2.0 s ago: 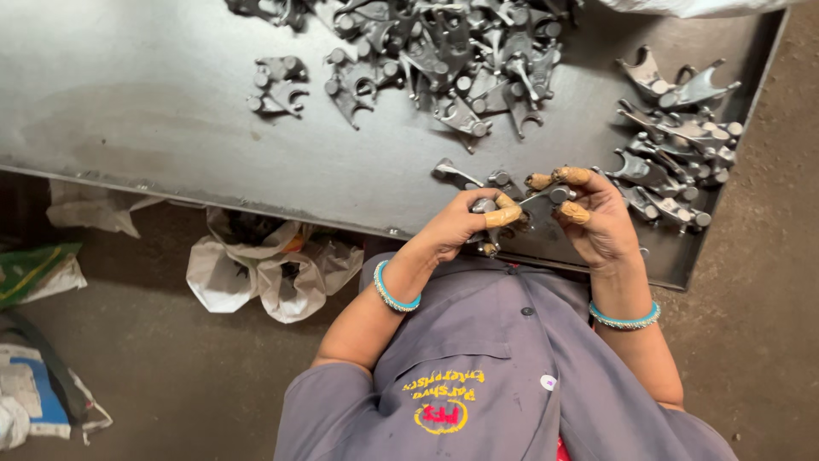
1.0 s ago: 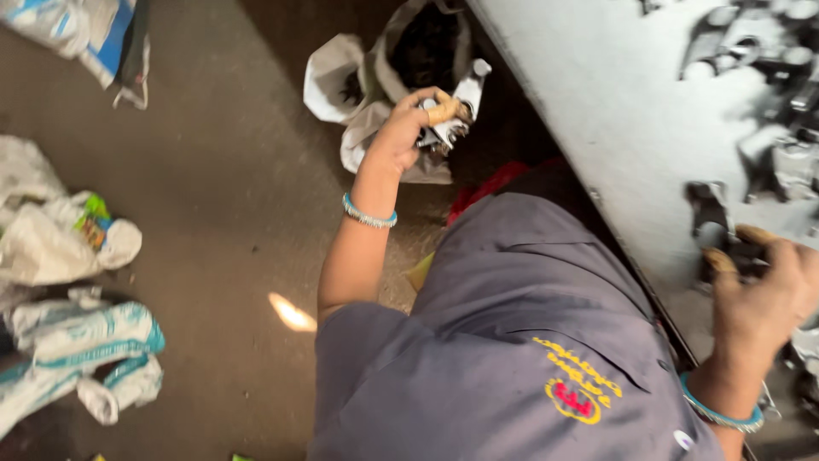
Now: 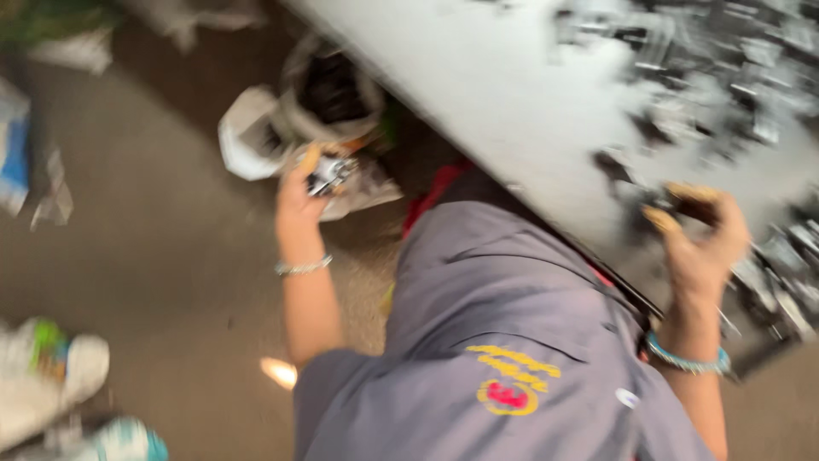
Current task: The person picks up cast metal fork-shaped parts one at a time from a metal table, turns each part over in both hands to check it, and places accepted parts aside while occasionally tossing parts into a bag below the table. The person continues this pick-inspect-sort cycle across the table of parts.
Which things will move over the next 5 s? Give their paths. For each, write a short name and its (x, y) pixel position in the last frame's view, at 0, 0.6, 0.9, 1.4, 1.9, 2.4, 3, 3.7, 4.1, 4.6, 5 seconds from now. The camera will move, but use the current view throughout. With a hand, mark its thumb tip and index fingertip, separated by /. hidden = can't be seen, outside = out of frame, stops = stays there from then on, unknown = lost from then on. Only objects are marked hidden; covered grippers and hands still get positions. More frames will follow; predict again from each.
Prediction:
first bunch of metal forks: (329, 174) (560, 217) (574, 239) (573, 242) (555, 217) (530, 188) (568, 207) (590, 220) (577, 221) (549, 206) (553, 211)
cast metal fork: (665, 207) (633, 234) (636, 237) (635, 233) hidden hidden hidden hidden hidden hidden hidden
cast metal fork: (672, 122) (672, 122) (672, 122) (672, 122) (650, 121) (638, 185) (666, 217) (668, 219) (580, 211) (554, 194) (557, 200)
cast metal fork: hidden hidden hidden hidden hidden (692, 156) (692, 156) (692, 156) (692, 156) (675, 167) (672, 211)
left hand: (316, 139)/(333, 140) (594, 211)/(596, 212) (600, 232)/(602, 236) (606, 211)/(614, 227) (572, 185)/(595, 191) (535, 166)/(547, 161) (578, 187)/(595, 180) (596, 192)/(608, 193) (582, 180)/(602, 193) (555, 177)/(568, 181) (557, 186)/(567, 185)
right hand: (650, 208)/(675, 198) (667, 243)/(687, 220) (662, 244)/(672, 219) (664, 239)/(667, 237) (616, 145)/(652, 103) (619, 211)/(631, 195) (676, 235)/(675, 233) (688, 234)/(681, 231) (648, 193)/(674, 175) (633, 197)/(661, 192) (686, 232)/(688, 218)

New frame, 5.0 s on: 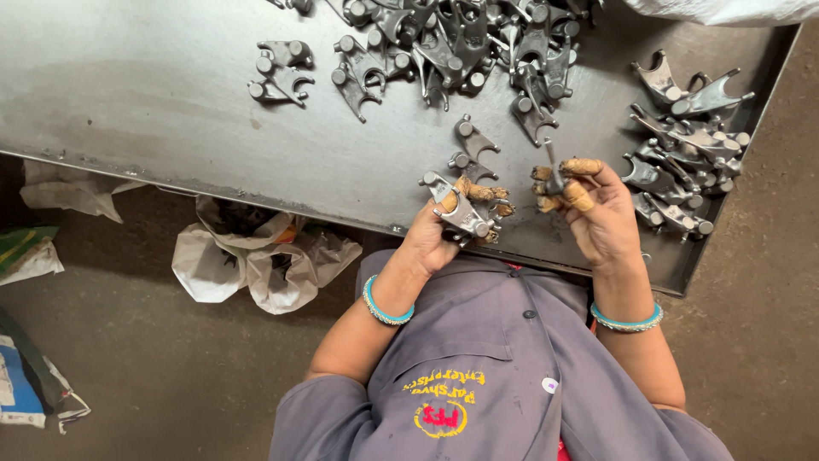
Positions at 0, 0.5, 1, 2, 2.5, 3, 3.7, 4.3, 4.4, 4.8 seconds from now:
first bunch of metal forks: (466, 215) (487, 184) hidden hidden hidden hidden hidden hidden hidden hidden
cast metal fork: (458, 207) (480, 177) hidden hidden hidden hidden hidden hidden hidden hidden
cast metal fork: (552, 173) (581, 155) (570, 169) (550, 194) (565, 194) (552, 198) (531, 193) (560, 191) (601, 181) (669, 173)
cast metal fork: hidden hidden hidden (396, 122) (460, 158) (518, 153) stops
small cluster of metal forks: (282, 73) (282, 73) (282, 73) (367, 98) (421, 160) (463, 152) hidden hidden hidden hidden
left hand: (456, 193)/(467, 186) (479, 148)/(502, 150) outside (391, 142)/(355, 71) (454, 190)/(415, 135) (500, 203)/(499, 159) (501, 193)/(505, 191) (504, 198)/(505, 176) (502, 198)/(501, 175) (467, 189)/(452, 151)
right hand: (574, 184)/(571, 170) (617, 159)/(600, 145) outside (526, 204)/(551, 184) (587, 191)/(585, 164) (579, 201)/(577, 164) (552, 202)/(547, 207) (566, 207)/(576, 199) (600, 198)/(615, 193) (656, 187)/(687, 186)

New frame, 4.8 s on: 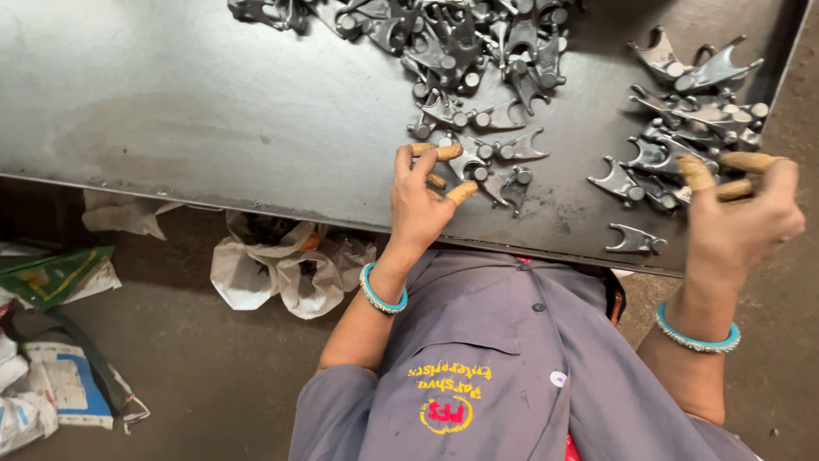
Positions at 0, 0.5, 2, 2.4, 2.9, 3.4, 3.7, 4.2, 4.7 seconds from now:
cast metal fork: (509, 188) (511, 190) (488, 211) hidden hidden hidden hidden hidden hidden
cast metal fork: (521, 147) (521, 147) (542, 150) (569, 168) (498, 196) hidden hidden hidden hidden
cast metal fork: (467, 159) (472, 162) (495, 149) (495, 149) (495, 149) (552, 149) (550, 148) (569, 167) (563, 170)
second bunch of metal forks: hidden hidden hidden (486, 198) (493, 204) (462, 198) (471, 199) (498, 200) (500, 203)
left hand: (474, 188)/(457, 151) (477, 203)/(462, 145) (468, 176)/(501, 181) (475, 176)/(496, 168) (479, 166)/(514, 172) (457, 172)/(469, 150) (466, 173)/(476, 149) (494, 178)/(502, 150) (489, 174)/(515, 168)
right hand: (673, 171)/(707, 168) (537, 210)/(531, 177) (542, 169)/(547, 137) (588, 167)/(598, 136) (532, 166)/(532, 146) (557, 169)/(571, 140) (557, 164)/(573, 135) (574, 184)/(607, 160) (598, 170)/(572, 168)

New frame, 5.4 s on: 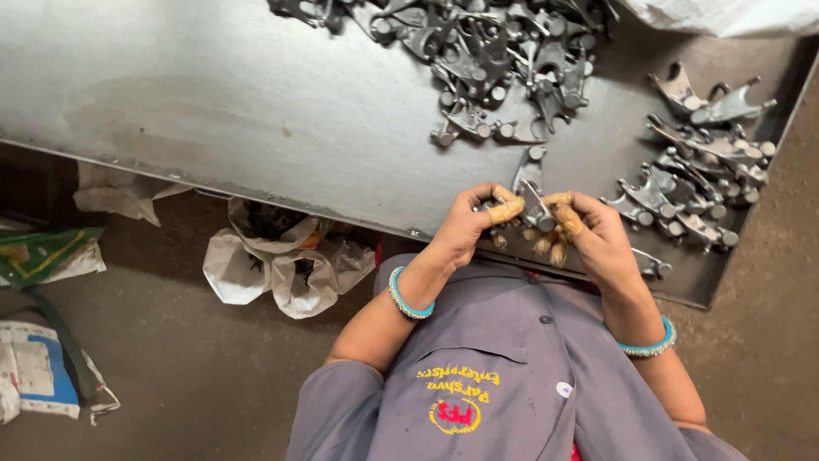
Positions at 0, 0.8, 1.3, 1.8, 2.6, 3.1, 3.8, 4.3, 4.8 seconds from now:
cast metal fork: (521, 131) (521, 131) (521, 131) (521, 131) (521, 131) (521, 131) (521, 131) (513, 126) (556, 161)
cast metal fork: (535, 207) (258, 74) hidden hidden hidden hidden hidden hidden hidden
cast metal fork: (530, 195) (530, 195) (530, 195) (558, 158) (577, 193) (482, 189) hidden hidden hidden
cast metal fork: (530, 168) hidden hidden hidden hidden (590, 191) (552, 188) (433, 145) hidden
second bunch of metal forks: (502, 215) (245, 102) outside (340, 129) (515, 210) (477, 196) (510, 224) (421, 159) (427, 147)
left hand: (514, 204)/(515, 203) (249, 46)/(255, 71) outside (305, 94)/(337, 76) (515, 165)/(549, 175) (465, 151)/(503, 167) (514, 184)/(540, 180) (415, 132)/(435, 121) (422, 107)/(448, 114)
right hand: (560, 207)/(543, 204) (532, 152)/(558, 123) (535, 149)/(559, 117) (539, 168)/(564, 144) (588, 190)/(597, 170) (561, 213)/(576, 191) (564, 203)/(563, 182) (503, 147)/(510, 111) (534, 177)/(560, 151)

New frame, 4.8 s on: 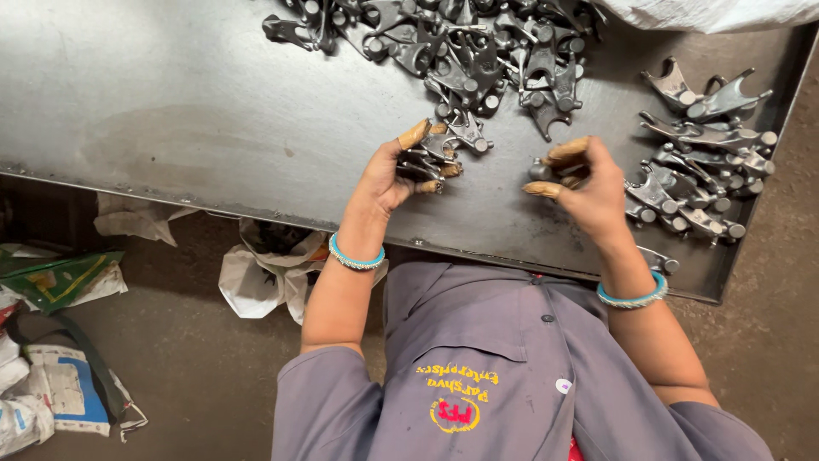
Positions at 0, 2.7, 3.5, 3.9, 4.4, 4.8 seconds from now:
large handful of metal forks: hidden outside outside (356, 60) (425, 134) (436, 169)
left hand: (417, 124)/(443, 128) outside outside (372, 64)/(350, 32) (454, 139)/(423, 119) (477, 210)/(423, 139)
right hand: (530, 185)/(554, 158) (544, 204)/(545, 150) (538, 201)/(541, 146) (528, 197)/(533, 139) (541, 201)/(549, 160) (554, 213)/(578, 177)

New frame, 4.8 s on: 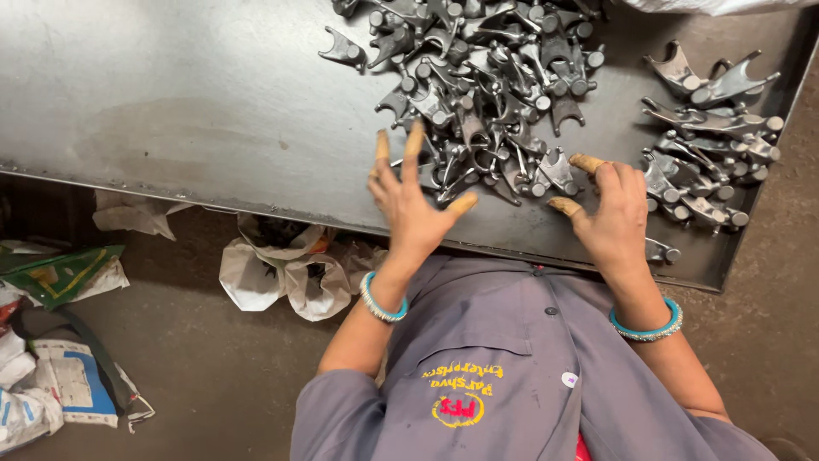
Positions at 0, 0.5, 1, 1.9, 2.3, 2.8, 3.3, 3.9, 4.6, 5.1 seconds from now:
large handful of metal forks: (433, 160) (439, 130) (435, 109) (437, 122) stops
cast metal fork: hidden (581, 180) (565, 180) (550, 193) (532, 199) (457, 197) (485, 204) (495, 215) (471, 206) (478, 192)
cast metal fork: (558, 172) (558, 172) (558, 172) (558, 172) (558, 172) (540, 193) (563, 206) (538, 210) (479, 197) (485, 187)
cast metal fork: hidden hidden hidden hidden hidden hidden hidden (535, 168) (548, 202) (547, 212)
left hand: (475, 201)/(419, 130) (470, 174)/(418, 104) (464, 138)/(421, 66) (513, 189)/(532, 182) (503, 184)/(518, 180) (492, 192)/(480, 165) (522, 214)/(498, 163) (497, 178)/(517, 192) (500, 198)/(500, 155) (506, 204)/(508, 149)
right hand: (553, 202)/(577, 166) (548, 193)/(579, 169) (575, 194)/(587, 179) (551, 215)/(574, 196) (537, 217)/(567, 187) (525, 216)/(546, 198) (556, 219)/(590, 198) (556, 224)/(566, 210) (582, 230)/(555, 212) (545, 233)/(567, 209)

